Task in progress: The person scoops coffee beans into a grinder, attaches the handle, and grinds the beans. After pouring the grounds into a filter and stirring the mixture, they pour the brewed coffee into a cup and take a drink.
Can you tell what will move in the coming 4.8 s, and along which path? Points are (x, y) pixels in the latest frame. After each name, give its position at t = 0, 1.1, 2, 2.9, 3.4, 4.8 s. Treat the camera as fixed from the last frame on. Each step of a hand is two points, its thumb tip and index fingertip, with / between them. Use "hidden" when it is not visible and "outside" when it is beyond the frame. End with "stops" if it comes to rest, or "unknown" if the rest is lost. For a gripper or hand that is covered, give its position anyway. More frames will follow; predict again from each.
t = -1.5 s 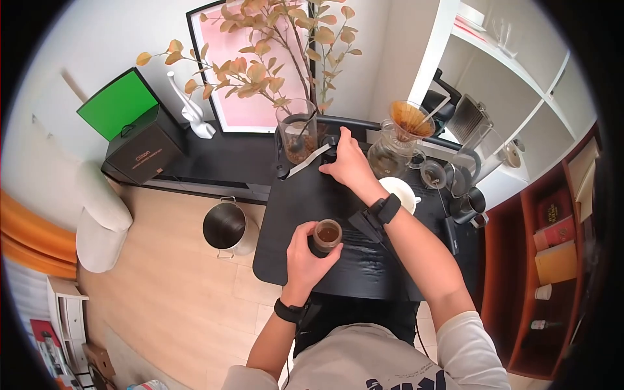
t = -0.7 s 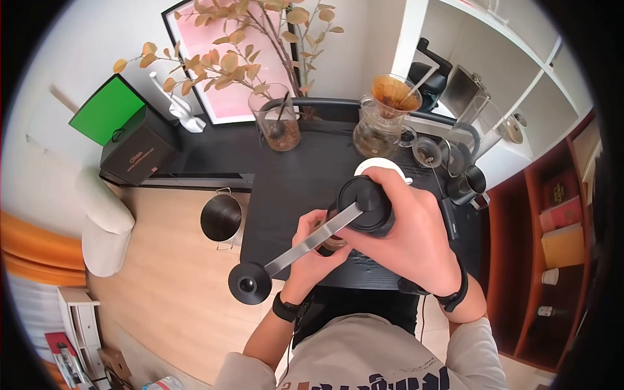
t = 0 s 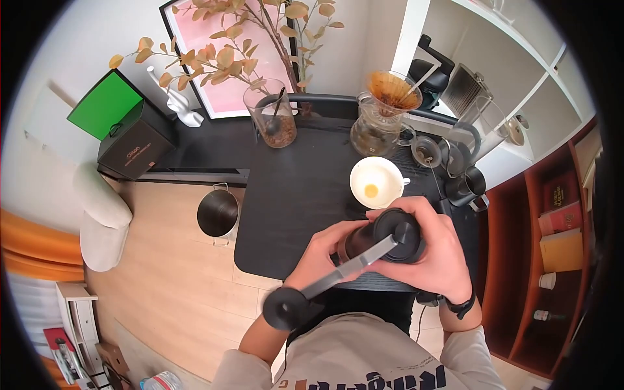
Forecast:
black hand grinder body with steel crank: (388, 238) (384, 287) (383, 266) (382, 257) (383, 285) (343, 286)
small translucent grinder catch cup: (350, 248) (351, 269) (351, 258) (353, 256) (354, 280) hidden
left hand: (364, 268)/(364, 224) (359, 289)/(376, 253) (366, 275)/(371, 237) (371, 273)/(370, 232) (369, 301)/(388, 260) (354, 292)/(354, 256)
right hand: (368, 260)/(387, 208) (387, 312)/(388, 271) (377, 288)/(388, 236) (362, 287)/(406, 224) (376, 323)/(370, 243) (333, 306)/(318, 233)

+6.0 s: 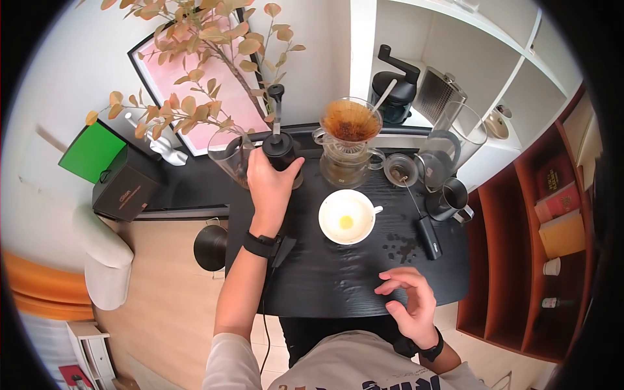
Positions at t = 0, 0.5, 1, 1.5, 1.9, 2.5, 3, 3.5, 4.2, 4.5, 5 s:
steel gooseneck kettle: (447, 200) (447, 200) (447, 200) (447, 200) (453, 199) (469, 185) (448, 147) (440, 134) (436, 139) (446, 145) (453, 135)
left hand: (299, 161)/(275, 151) (297, 171)/(270, 163) (303, 199)/(297, 207) (310, 207)/(307, 211) (316, 211)/(313, 213) stops
right hand: (383, 302)/(391, 276) (440, 275)/(443, 268) (476, 209)/(472, 211) (467, 212)/(461, 224) (472, 213)/(468, 224) (505, 193)/(500, 208) (483, 150)/(490, 171) (474, 131)/(484, 154) (473, 137)/(482, 157) (482, 143)/(491, 163) (489, 133)/(499, 156)

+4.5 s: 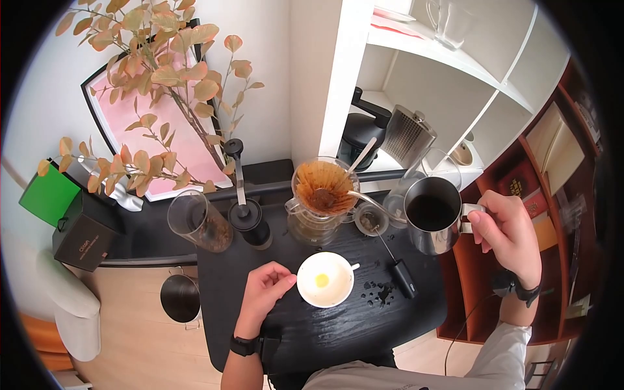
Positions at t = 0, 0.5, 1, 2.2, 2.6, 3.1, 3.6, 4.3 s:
steel gooseneck kettle: (433, 214) (438, 202) (422, 204) (425, 204) (425, 215) (437, 242) (421, 238) (417, 240)
left hand: (295, 276)/(291, 277) (295, 277)/(290, 278) (294, 277)/(291, 278) (292, 275)/(287, 278) (290, 275)/(286, 277) (287, 275)/(285, 277) (286, 272)/(287, 260) (279, 263)/(271, 237)
right hand: (468, 211)/(475, 226) (474, 198)/(481, 216) (458, 202)/(464, 214) (460, 201)/(466, 217) (459, 223)/(453, 240) (458, 253)/(453, 264) (441, 247)/(438, 258) (440, 254)/(437, 255)

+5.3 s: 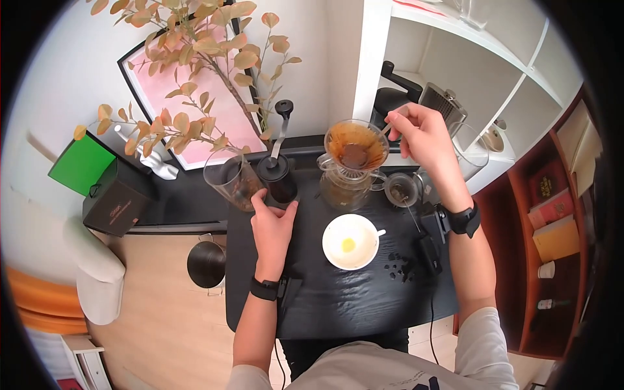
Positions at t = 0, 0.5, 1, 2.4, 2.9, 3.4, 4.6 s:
long thin metal spoon: (381, 134) (391, 141) (394, 145) (393, 149) (394, 152) (390, 148) (394, 157)
left hand: (293, 202)/(267, 191) (295, 214)/(280, 216) (309, 154)/(307, 150) (322, 165)/(321, 161) stops
right hand: (389, 112)/(389, 125) (416, 130)/(402, 132) (411, 135)/(399, 140) (415, 151)/(412, 151) (415, 149)/(415, 153) (411, 147)/(411, 152) (415, 156)/(416, 155)

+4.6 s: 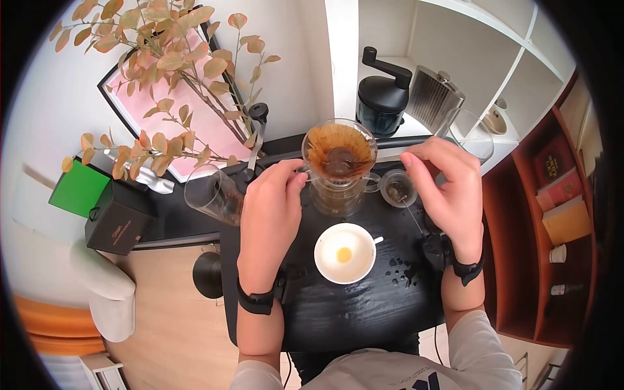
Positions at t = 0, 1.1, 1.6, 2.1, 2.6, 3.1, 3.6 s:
long thin metal spoon: (381, 160) (372, 162) (375, 161) (377, 151) (383, 141) (377, 141) (375, 157)
right hand: (406, 157)/(408, 156) (392, 160)/(395, 159) (395, 157)/(401, 160) (399, 152)/(402, 153) (410, 144)/(412, 146) (406, 145)/(406, 145) (398, 153)/(400, 154)

